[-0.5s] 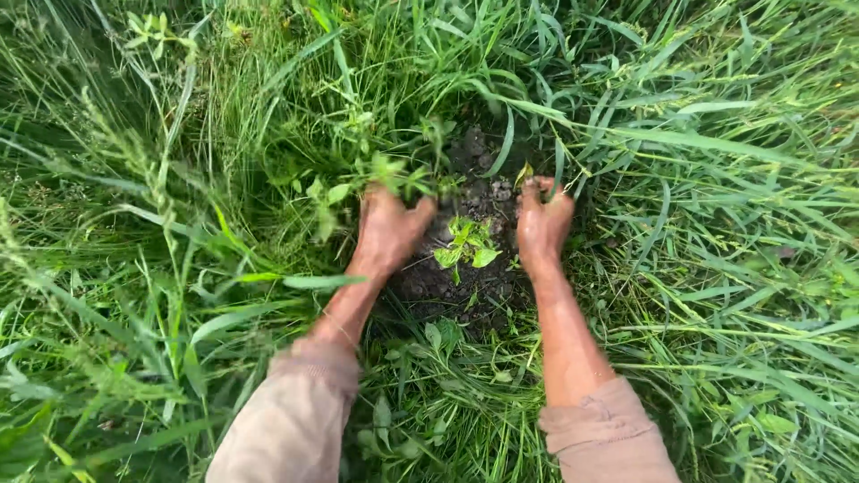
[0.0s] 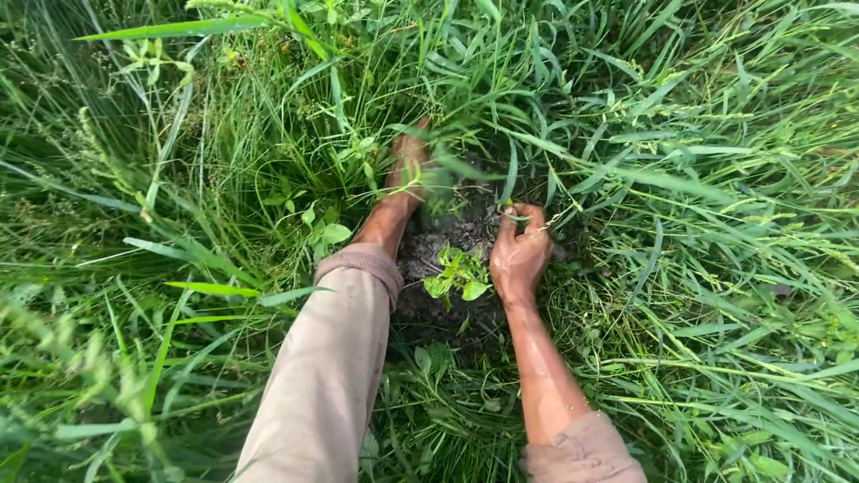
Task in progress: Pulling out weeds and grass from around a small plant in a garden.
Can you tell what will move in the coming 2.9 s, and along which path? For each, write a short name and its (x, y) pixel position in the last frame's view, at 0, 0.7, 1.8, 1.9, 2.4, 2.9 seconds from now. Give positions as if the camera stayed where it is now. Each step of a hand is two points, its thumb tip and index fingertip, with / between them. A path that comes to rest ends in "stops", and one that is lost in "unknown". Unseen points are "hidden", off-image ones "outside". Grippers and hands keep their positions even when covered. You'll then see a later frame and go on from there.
bunch of leafy weeds and grass: (432, 177) (299, 215) (258, 287) (246, 269) (479, 281) (684, 342)
small yellow-green weed sprigs: (509, 209) (494, 194) (396, 203) (394, 190) (695, 248) hidden
left hand: (435, 155)/(428, 126) (347, 245)/(297, 244) (284, 261)/(293, 273) (283, 265)/(292, 278) (466, 178)/(462, 249) (677, 414)/(689, 369)
right hand: (509, 209)/(512, 212) (499, 202)/(497, 191) (374, 243)/(388, 211) (373, 235)/(387, 208) (721, 198)/(691, 223) outside

